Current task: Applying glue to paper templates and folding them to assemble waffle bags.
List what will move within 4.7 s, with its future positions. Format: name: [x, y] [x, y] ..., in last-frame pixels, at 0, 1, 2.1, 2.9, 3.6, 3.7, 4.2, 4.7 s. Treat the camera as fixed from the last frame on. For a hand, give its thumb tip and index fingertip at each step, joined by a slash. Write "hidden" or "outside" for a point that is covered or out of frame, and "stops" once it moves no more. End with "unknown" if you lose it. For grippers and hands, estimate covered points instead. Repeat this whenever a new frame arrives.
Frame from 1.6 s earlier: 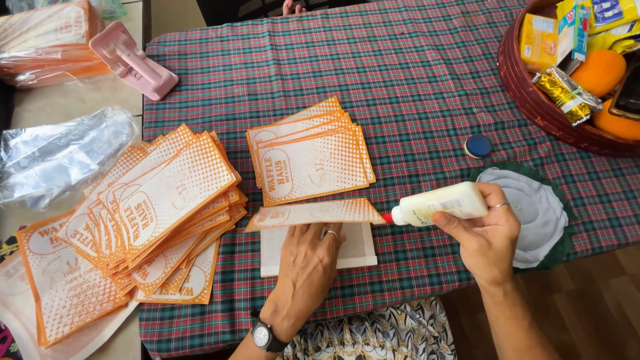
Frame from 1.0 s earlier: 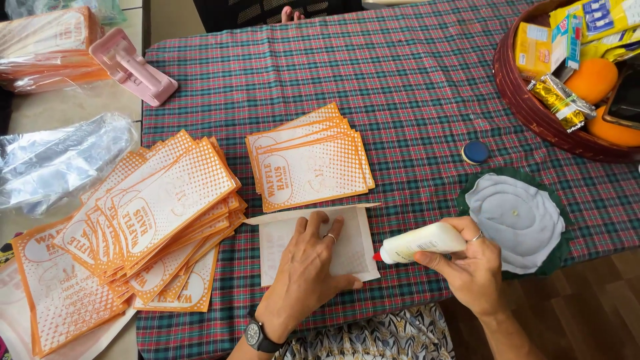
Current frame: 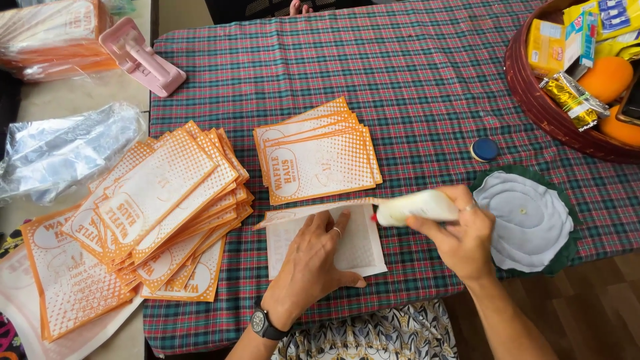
white glue bottle with red tip: [416, 209] [364, 268] [420, 198] stops
orange and white paper waffle bag: [325, 236] [321, 230] [326, 235] [323, 230] [323, 233] [322, 234] [323, 234] [283, 257]
orange and white paper waffle bag: [321, 166] [321, 166] [321, 166] [321, 166] [321, 166] [321, 166] [321, 166] [339, 205]
left hand: [362, 286]/[346, 212] [330, 244]/[346, 222] [304, 301]/[296, 309] [290, 277]/[303, 258] [348, 241]/[352, 221] [350, 232]/[354, 208] [361, 275]/[308, 212] [229, 269]/[258, 242]
right hand: [410, 219]/[431, 200] [362, 279]/[380, 253] [439, 195]/[442, 185] [374, 267]/[367, 254] [380, 254]/[366, 206] [379, 257]/[362, 204] [363, 201]/[359, 177] [397, 230]/[367, 218]

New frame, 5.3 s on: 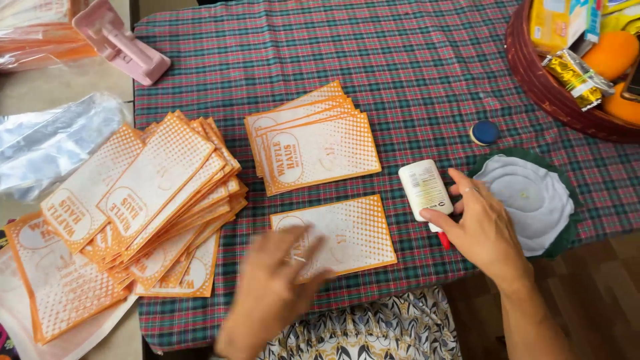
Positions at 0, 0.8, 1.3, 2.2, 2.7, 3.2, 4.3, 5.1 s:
white glue bottle with red tip: [426, 193] [443, 221] [431, 193] [452, 254] [454, 250] [346, 285] [436, 222] [436, 222]
left hand: [335, 272]/[324, 240] [324, 243]/[336, 228] [372, 268]/[359, 226] [373, 281]/[356, 227] [366, 260]/[357, 227] [331, 235]/[347, 233] [294, 291]/[311, 271] [352, 250]/[348, 233]
right hand: [427, 214]/[454, 171] [421, 235]/[441, 216] [409, 205]/[431, 190] [434, 273]/[444, 249] [434, 266]/[446, 246] [347, 297]/[357, 268] [386, 271]/[380, 258] [382, 265]/[365, 200]

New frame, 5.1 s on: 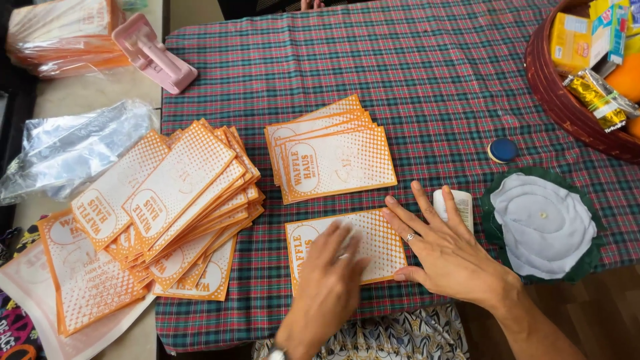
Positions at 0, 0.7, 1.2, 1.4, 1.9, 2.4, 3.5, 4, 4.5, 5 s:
white glue bottle with red tip: [457, 207] [457, 207] [457, 207] [457, 207] [476, 214] [454, 210] [457, 253] [474, 246] [464, 247] [466, 249]
orange and white paper waffle bag: [346, 250] [342, 265] [132, 195] [179, 190] stops
orange and white paper waffle bag: [339, 163] [338, 164] [338, 240] [341, 242] [342, 239] [347, 239] [338, 236] stops
left hand: [368, 260]/[365, 242] [375, 328]/[368, 260] [146, 213]/[163, 185] [237, 213]/[197, 182] [356, 270]/[351, 257] [338, 238]/[337, 229] [385, 278]/[363, 222] [385, 282]/[366, 224] [379, 280]/[368, 240] [377, 269]/[368, 246]
right hand: [396, 276]/[382, 210] [380, 193]/[369, 168] [386, 277]/[374, 259] [448, 228]/[476, 187] [476, 215]/[483, 202] [443, 221]/[464, 197] [455, 265]/[467, 240] [480, 256]/[496, 229] [467, 257]/[488, 230] [472, 258]/[488, 228]

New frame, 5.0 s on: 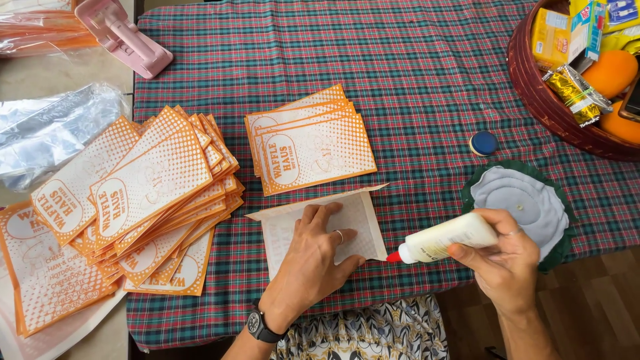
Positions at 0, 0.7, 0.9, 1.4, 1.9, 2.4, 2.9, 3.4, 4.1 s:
white glue bottle with red tip: [447, 239] [444, 257] [443, 248] [398, 255] [311, 269] [433, 208] [426, 206] stops
orange and white paper waffle bag: [322, 229] [323, 229] [323, 229] [323, 229] [322, 215] [327, 238] stops
left hand: [360, 260]/[352, 238] [360, 257]/[349, 237] [359, 255]/[351, 237] [314, 254]/[342, 232] [320, 227]/[338, 224] [337, 301]/[331, 300] [297, 282]/[307, 269] [300, 282]/[305, 269] [345, 237]/[354, 216]
right hand: [452, 249]/[468, 219] [443, 271]/[462, 243] [442, 257]/[462, 232] [399, 265]/[414, 239] [316, 283]/[326, 250] [432, 197]/[445, 168] [377, 269]/[373, 258] [373, 268]/[371, 262] [378, 259]/[366, 211]

